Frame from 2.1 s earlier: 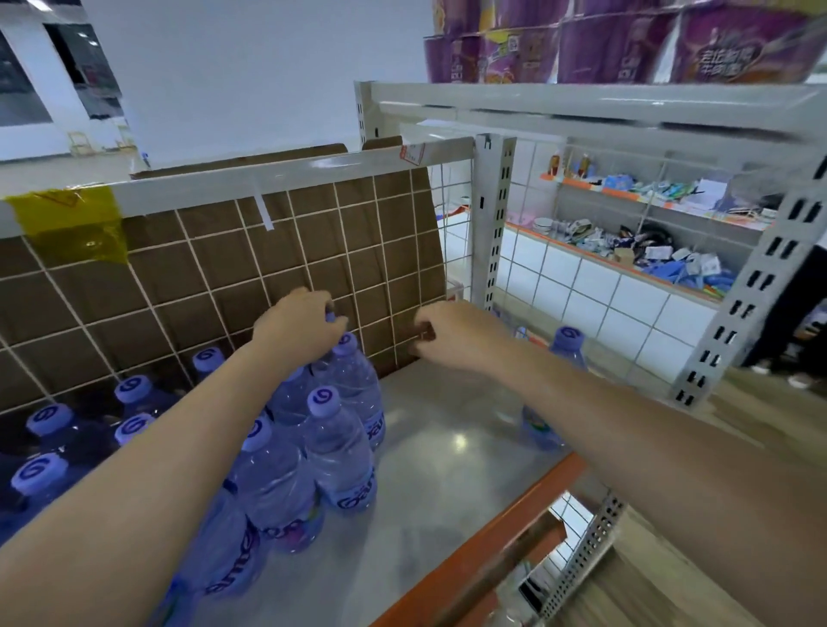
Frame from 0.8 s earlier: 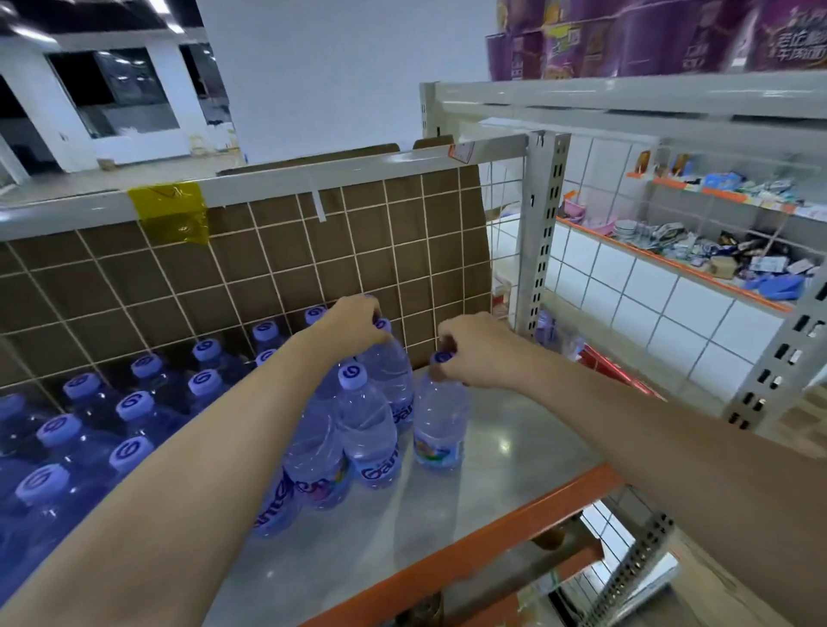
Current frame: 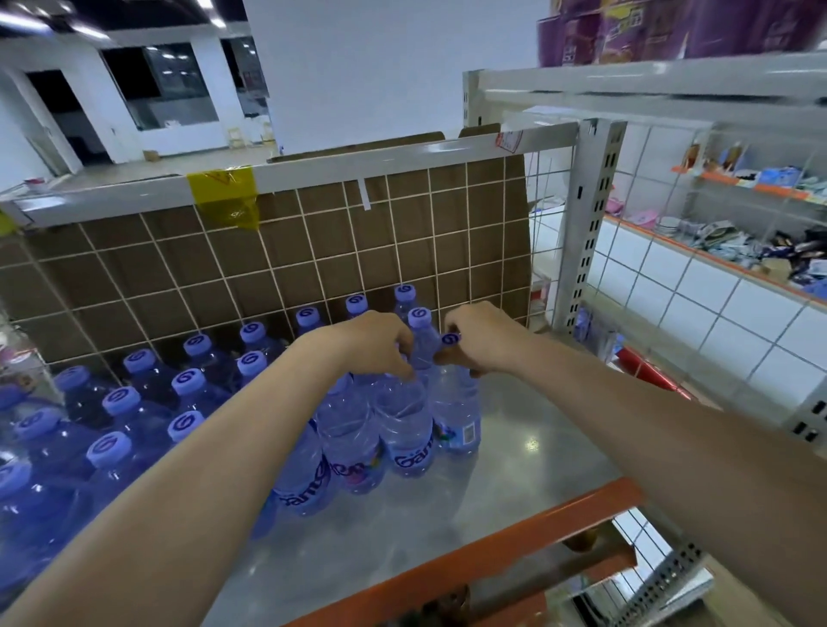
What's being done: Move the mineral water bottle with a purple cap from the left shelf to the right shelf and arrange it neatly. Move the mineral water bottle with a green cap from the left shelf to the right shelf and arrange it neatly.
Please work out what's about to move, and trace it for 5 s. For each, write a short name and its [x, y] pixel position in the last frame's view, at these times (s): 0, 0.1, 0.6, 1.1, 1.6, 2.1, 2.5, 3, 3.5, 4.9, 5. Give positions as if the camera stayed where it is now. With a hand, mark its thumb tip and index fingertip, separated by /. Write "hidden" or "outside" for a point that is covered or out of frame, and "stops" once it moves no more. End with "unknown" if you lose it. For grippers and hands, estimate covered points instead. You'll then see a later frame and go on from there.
left hand: [415, 373]/[406, 368] [416, 374]/[407, 368] [394, 341]/[371, 350] [239, 377]/[220, 400] [49, 452]/[25, 485] outside outside outside outside outside outside
right hand: [437, 351]/[451, 349] [436, 352]/[450, 349] [422, 345]/[443, 326] [388, 333]/[400, 333] [255, 398]/[270, 401] [40, 483]/[59, 487] outside outside outside outside outside

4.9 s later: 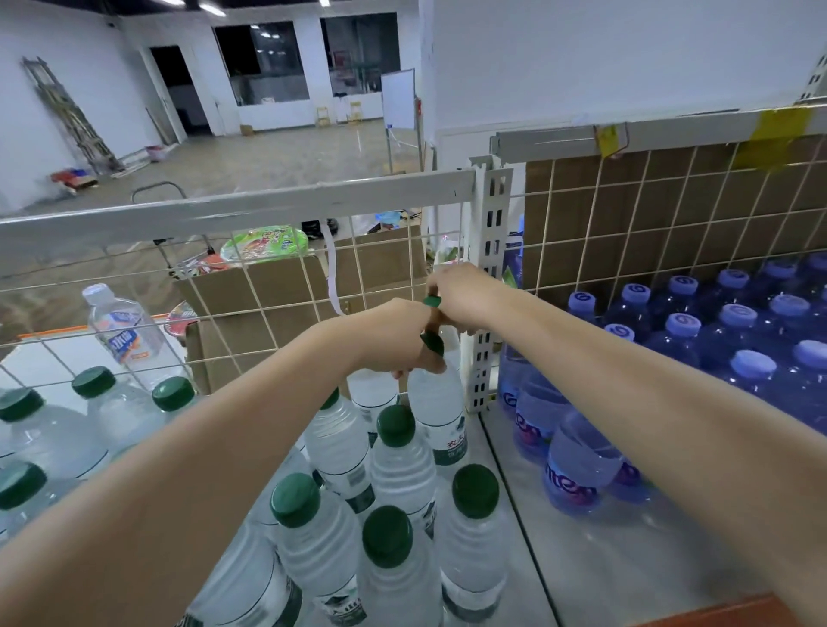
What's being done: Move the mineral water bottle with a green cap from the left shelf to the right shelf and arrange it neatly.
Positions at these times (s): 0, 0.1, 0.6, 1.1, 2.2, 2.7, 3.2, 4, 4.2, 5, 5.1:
green-cap water bottle: [438, 403] [444, 400] [451, 397] [449, 424] [431, 435] stops
green-cap water bottle: [372, 392] [372, 392] [372, 392] [372, 392] [372, 392] [372, 392] [372, 392] [368, 383] [373, 373] [372, 359] [370, 361]
green-cap water bottle: [403, 468] [403, 468] [403, 468] [403, 468] [402, 466] [403, 465] [403, 473] [408, 465] [408, 449] [390, 412] [390, 415]
green-cap water bottle: [472, 546] [472, 546] [472, 546] [472, 546] [493, 481] [472, 442] [473, 446] [471, 453] stops
left hand: [445, 365]/[448, 337] [450, 358]/[456, 330] [461, 348]/[439, 345] [424, 361]/[406, 362] [419, 449]/[404, 431] [425, 442]/[402, 428] [425, 452]/[394, 423] [376, 344]/[367, 325] [383, 337]/[374, 331] [368, 330]/[389, 289] [362, 335]/[376, 318]
right hand: [448, 311]/[436, 299] [454, 314]/[436, 295] [465, 309]/[455, 301] [434, 376]/[452, 381] [474, 437]/[484, 427] [443, 402]/[460, 376] [449, 382]/[461, 346] [375, 425]/[413, 397] [375, 393]/[413, 380] [357, 360]/[387, 325] [361, 359]/[389, 323]

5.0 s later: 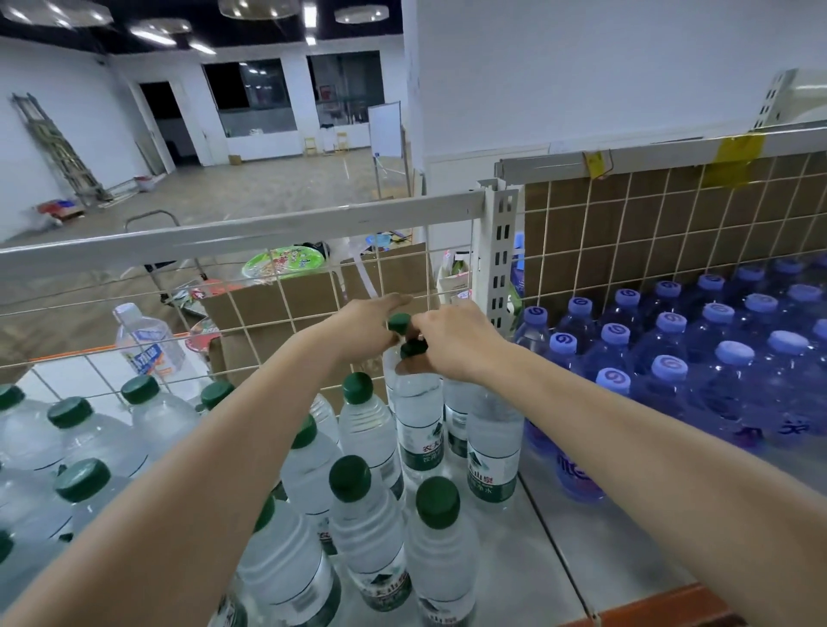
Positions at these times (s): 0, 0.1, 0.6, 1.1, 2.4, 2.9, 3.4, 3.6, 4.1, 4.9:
green-cap water bottle: [397, 362] [396, 363] [399, 337] stops
green-cap water bottle: [419, 407] [419, 410] [400, 391] stops
green-cap water bottle: [370, 433] [370, 433] [380, 437] [433, 436] [434, 447] stops
green-cap water bottle: [313, 476] [313, 476] [313, 476] [313, 476] [313, 476] [313, 476] [271, 498] [294, 471] [343, 421] [336, 422]
green-cap water bottle: [296, 402] [296, 402] [296, 402] [296, 402] [296, 402] [296, 402] [282, 429] [292, 418] [337, 376] [338, 374]
left hand: [394, 334]/[410, 297] [390, 338]/[400, 324] [397, 410]/[380, 394] [462, 410]/[446, 392] [440, 372]/[416, 365] [316, 386]/[303, 377] [307, 393]/[310, 381] [314, 376]/[312, 367] [351, 345]/[354, 339] [349, 340]/[344, 328]
right hand: [388, 361]/[410, 329] [392, 359]/[412, 328] [434, 337]/[440, 339] [468, 342]/[471, 347] [449, 368]/[467, 347] [341, 406]/[339, 391] [288, 449]/[306, 417] [309, 415]/[334, 396] [343, 381]/[364, 361] [337, 370]/[351, 355]

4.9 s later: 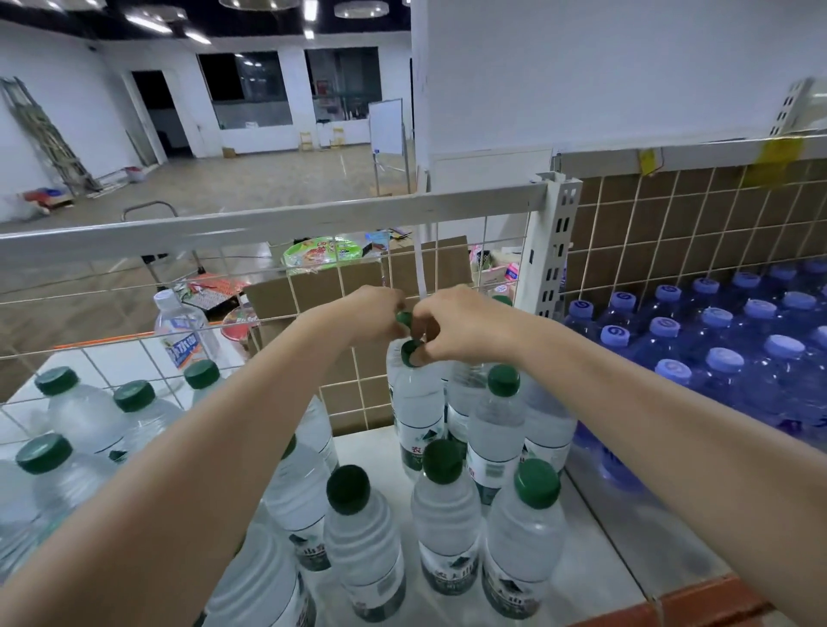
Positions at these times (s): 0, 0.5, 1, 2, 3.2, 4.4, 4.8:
green-cap water bottle: [523, 543] [523, 543] [523, 543] [523, 543] [488, 534] [432, 462] [432, 462]
green-cap water bottle: [447, 520] [447, 520] [450, 491] [428, 457] [428, 457] [383, 505] [360, 445]
green-cap water bottle: [364, 546] [364, 546] [364, 546] [364, 546] [364, 546] [339, 559] [342, 552]
green-cap water bottle: [401, 362] [402, 340] stops
green-cap water bottle: [317, 429] [317, 429] [301, 436] [303, 433] [362, 392] [336, 376] [336, 376]
left hand: [408, 329]/[399, 318] [339, 362]/[325, 360] [293, 384]/[286, 391] [302, 390]/[295, 385] [360, 344]/[371, 310] [334, 502]/[331, 496] [333, 499]/[339, 487]
right hand: [407, 357]/[418, 343] [395, 456]/[423, 434] [431, 444]/[452, 425] [434, 424]/[470, 403] [474, 489]/[491, 457] [362, 450]/[389, 424] [351, 412]/[349, 386]

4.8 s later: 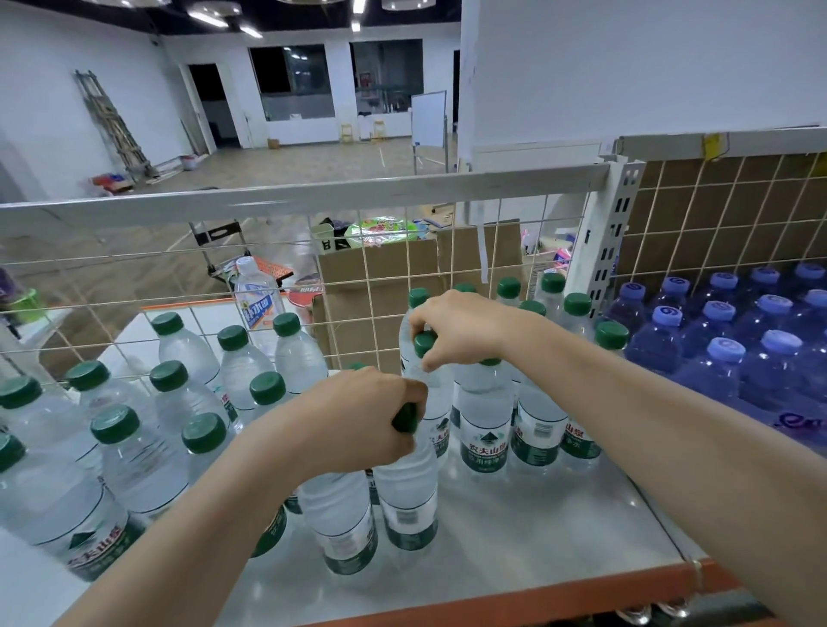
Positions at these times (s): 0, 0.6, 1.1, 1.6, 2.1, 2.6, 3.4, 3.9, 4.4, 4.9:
green-cap water bottle: [430, 388] [424, 367] [441, 324] stops
green-cap water bottle: [406, 483] [410, 481] [441, 431] [444, 418] [421, 413] stops
green-cap water bottle: [371, 433] [371, 433] [371, 433] [371, 433] [371, 433] [369, 429] [375, 354] [375, 343] [363, 319] [363, 319]
green-cap water bottle: [301, 361] [301, 361] [301, 361] [301, 361] [301, 361] [287, 368] [302, 377] [349, 379] [367, 379] [366, 382]
left hand: [411, 426]/[415, 418] [416, 429]/[422, 419] [447, 383]/[438, 374] [446, 372]/[441, 364] [356, 308]/[347, 304] [302, 329]/[304, 315] [311, 341]/[305, 332] [360, 342]/[352, 332] [381, 337]/[374, 328] [372, 335]/[372, 307]
right hand: [420, 362]/[417, 341] [431, 335]/[412, 318] [461, 307]/[447, 297] [457, 315]/[446, 310] [385, 332]/[376, 322] [340, 398]/[358, 376] [358, 319]/[376, 305] [361, 304]/[366, 285] [382, 302]/[378, 290] [377, 306]/[371, 297]

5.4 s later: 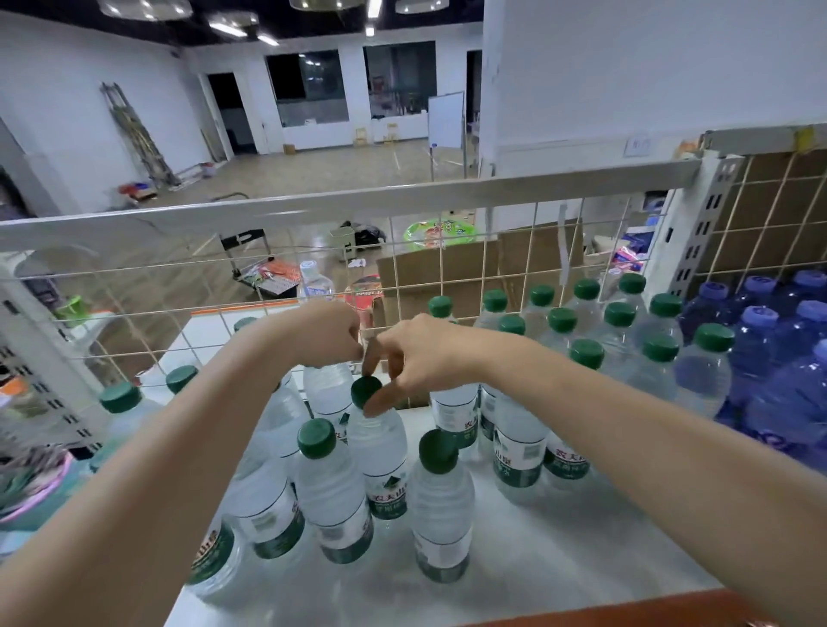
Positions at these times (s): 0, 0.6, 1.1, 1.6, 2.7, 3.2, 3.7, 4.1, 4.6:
green-cap water bottle: [441, 508] [441, 508] [440, 517] [428, 504] [384, 344] [363, 336] stops
green-cap water bottle: [379, 450] [439, 416] [475, 434] [469, 428] stops
green-cap water bottle: [332, 494] [332, 494] [332, 494] [332, 494] [330, 491] [332, 489] [378, 434] [403, 403] [410, 387]
green-cap water bottle: [331, 392] [331, 392] [331, 392] [331, 392] [331, 392] [331, 392] [290, 417] [282, 431] [342, 457]
left hand: [358, 348]/[345, 350] [381, 376]/[356, 380] [482, 499]/[456, 456] [444, 454]/[441, 428] [400, 321]/[401, 310] [378, 317]/[380, 307] [335, 352]/[319, 345] [346, 356]/[328, 351] [403, 399]/[387, 378]
right hand: [357, 406]/[360, 370] [416, 403]/[428, 373] [454, 383]/[467, 362] [452, 388]/[460, 366] [310, 470]/[301, 431] [313, 457]/[314, 429] [354, 392]/[380, 372] [381, 360]/[398, 343] [383, 354]/[403, 341]

